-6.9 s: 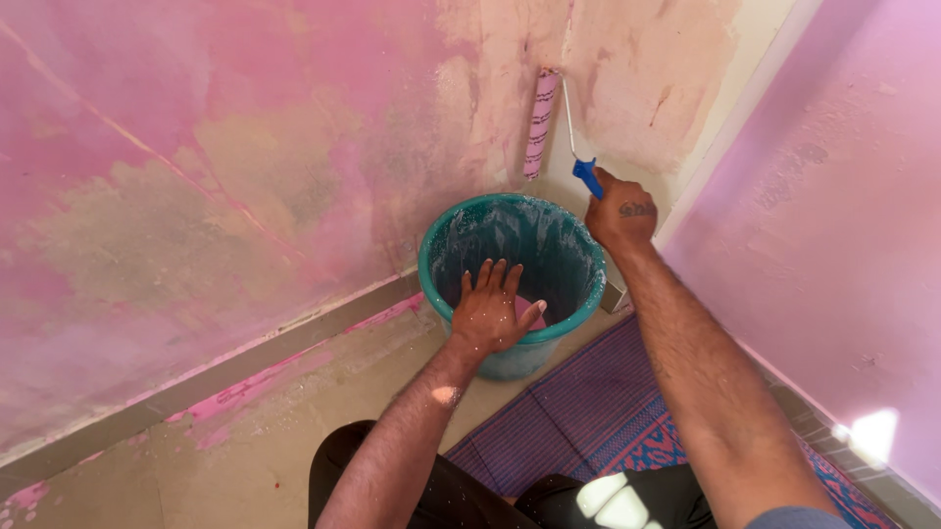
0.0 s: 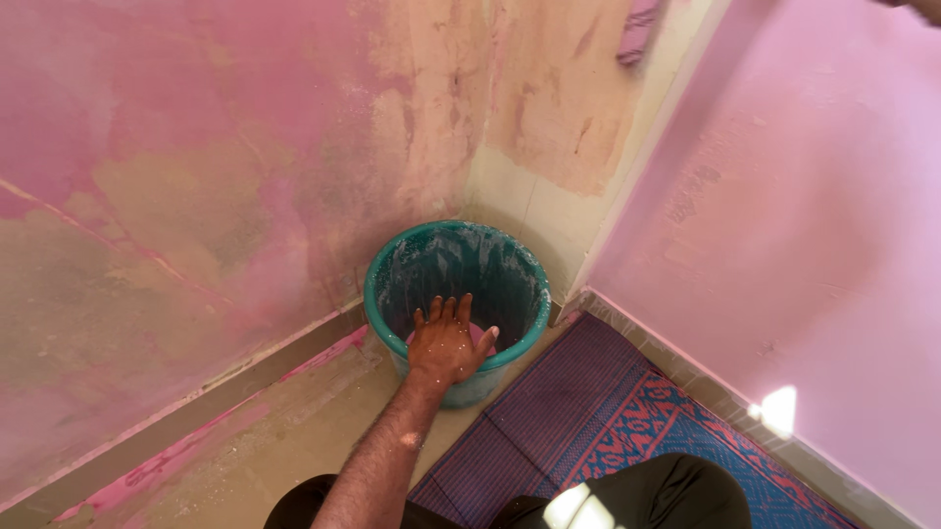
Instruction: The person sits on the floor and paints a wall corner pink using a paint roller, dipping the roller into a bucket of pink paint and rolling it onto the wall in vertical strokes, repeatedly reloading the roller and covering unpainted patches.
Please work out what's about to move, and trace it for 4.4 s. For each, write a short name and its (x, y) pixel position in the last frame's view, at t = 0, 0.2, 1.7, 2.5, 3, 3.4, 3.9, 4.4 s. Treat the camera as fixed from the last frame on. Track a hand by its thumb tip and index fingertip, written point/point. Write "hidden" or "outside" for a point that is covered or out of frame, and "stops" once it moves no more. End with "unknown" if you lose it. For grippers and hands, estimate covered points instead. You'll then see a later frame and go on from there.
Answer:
paint roller with blue handle: hidden (554, 18) (587, 187) (564, 114) (605, 190) (514, 174) (510, 184) (583, 241)

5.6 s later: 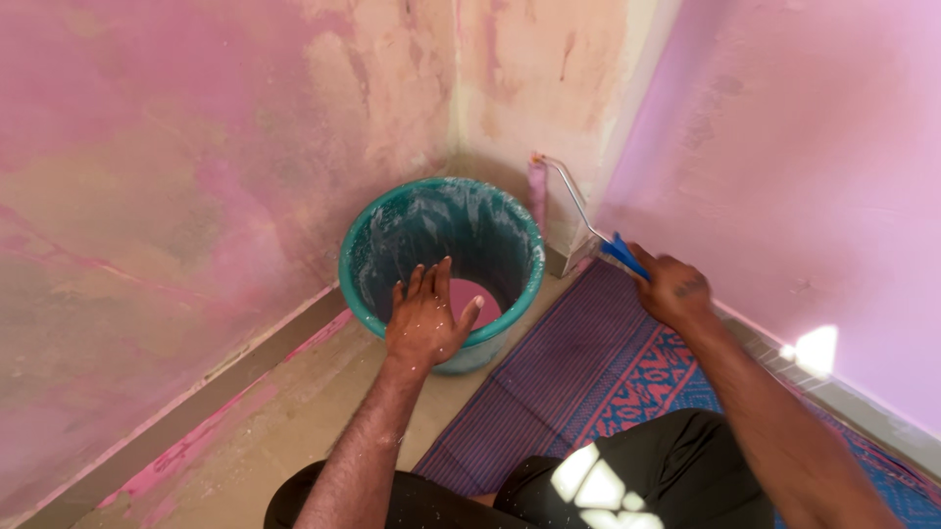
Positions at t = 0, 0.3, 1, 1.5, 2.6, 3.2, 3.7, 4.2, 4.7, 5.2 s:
paint roller with blue handle: (538, 197) (601, 215) (532, 101) (413, 136) (424, 165) (425, 178) (460, 250) (481, 296) (474, 324) (466, 296)
teal plastic bucket: (443, 269) (443, 269) (443, 269) (443, 269) (443, 269) (466, 269) (491, 284) (507, 296) (508, 299) (508, 303)
left hand: (479, 301)/(442, 257) (479, 301)/(442, 259) (480, 300)/(444, 258) (446, 267)/(441, 262) (425, 252)/(423, 246) (371, 265)/(343, 243) (387, 278)/(365, 231) (410, 281)/(387, 232) (413, 288)/(389, 241) (409, 299)/(382, 251)
right hand: (636, 273)/(631, 239) (707, 312)/(703, 276) (576, 277)/(588, 257) (470, 267)/(494, 228) (468, 278)/(479, 245) (537, 306)/(551, 270) (571, 347)/(575, 310) (596, 352)/(586, 318) (552, 305)/(556, 290) (541, 302)/(536, 292)

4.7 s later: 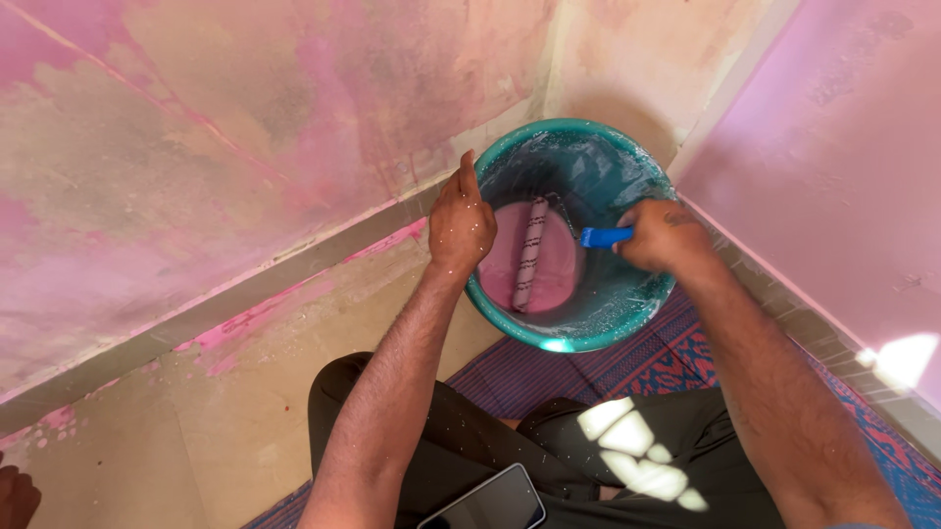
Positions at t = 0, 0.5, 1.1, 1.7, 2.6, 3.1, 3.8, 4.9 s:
paint roller with blue handle: (529, 254) (527, 227) (525, 257) (518, 249) (517, 229) (512, 233) stops
teal plastic bucket: (569, 235) (567, 238) (567, 230) (560, 228) (559, 223) (551, 218) (555, 218) (550, 209)
left hand: (478, 205)/(463, 151) (472, 214)/(455, 159) (474, 211)/(460, 157) (465, 216)/(448, 163) (464, 213)/(447, 158) (454, 216)/(435, 162) (460, 212)/(440, 157) (454, 200)/(431, 148)
right hand: (615, 248)/(621, 235) (603, 245)/(599, 236) (597, 283)/(585, 260) (591, 279)/(580, 257) (588, 271)/(578, 247) (584, 263)/(573, 241) (586, 267)/(574, 255) (577, 250)/(567, 234)

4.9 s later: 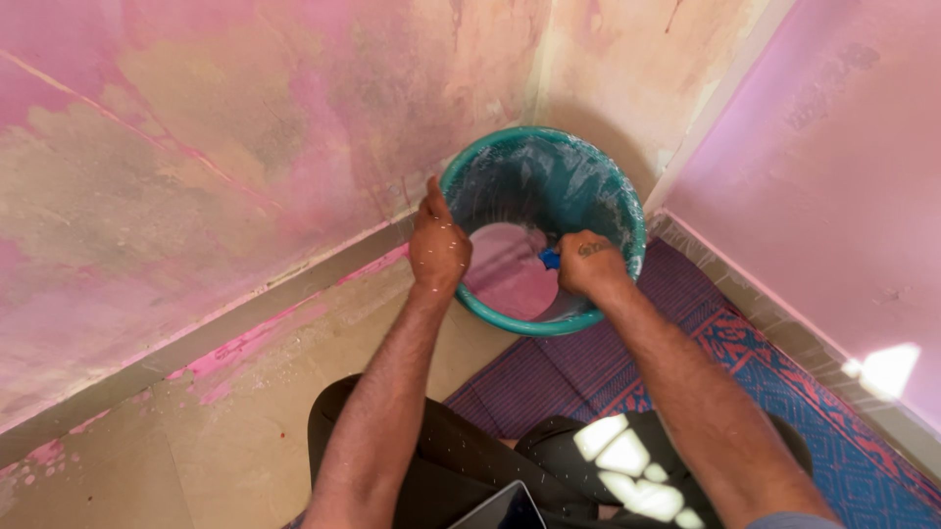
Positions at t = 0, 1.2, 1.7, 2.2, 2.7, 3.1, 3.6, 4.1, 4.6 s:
paint roller with blue handle: (504, 262) (503, 270) (494, 255) (488, 247) (498, 219) (500, 229) (506, 259) stops
teal plastic bucket: (541, 232) (521, 226) (526, 233) (534, 243) (527, 240) (531, 242) (543, 243) (532, 237) (532, 239)
left hand: (447, 224)/(424, 175) (438, 218)/(412, 170) (437, 234)/(409, 188) (441, 241)/(413, 193) (436, 241)/(406, 191) (438, 240)/(409, 191) (449, 236)/(424, 184) (443, 239)/(413, 188) (441, 240)/(412, 192)
right hand: (569, 271)/(558, 255) (559, 274)/(561, 255) (569, 272)/(570, 266) (587, 276)/(605, 271) (602, 271)/(607, 243) (600, 260)/(587, 236) (567, 290)/(561, 277) (566, 301)/(561, 294) (561, 298)/(555, 291)

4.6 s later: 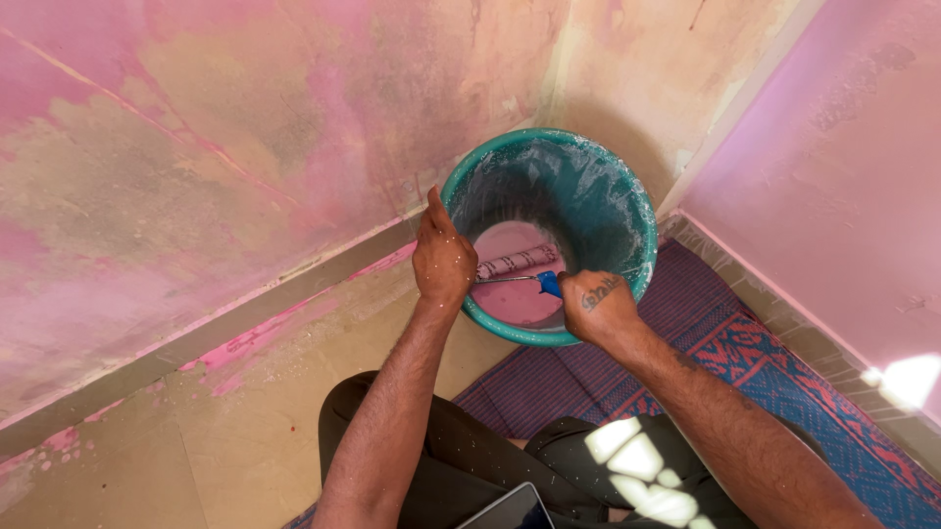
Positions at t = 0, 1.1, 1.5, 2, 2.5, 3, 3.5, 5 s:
paint roller with blue handle: (516, 263) (515, 190) (511, 184) (484, 184) (491, 202) (505, 192) (513, 180) outside
teal plastic bucket: (547, 238) (523, 218) (523, 216) (517, 214) (524, 215) (527, 215) (524, 216) (521, 209)
left hand: (455, 238)/(427, 188) (443, 209)/(404, 173) (433, 180)/(404, 173) (434, 172)/(400, 170) (451, 172)/(408, 167) (453, 170)/(408, 163) (445, 170)/(409, 164) (437, 224)/(440, 201)
right hand: (575, 299)/(570, 291) (630, 283)/(633, 244) (634, 278)/(637, 243) (586, 236)/(578, 205) (591, 248)/(580, 219) (614, 248)/(606, 221) (635, 259)/(628, 225) (646, 86)/(658, 41)

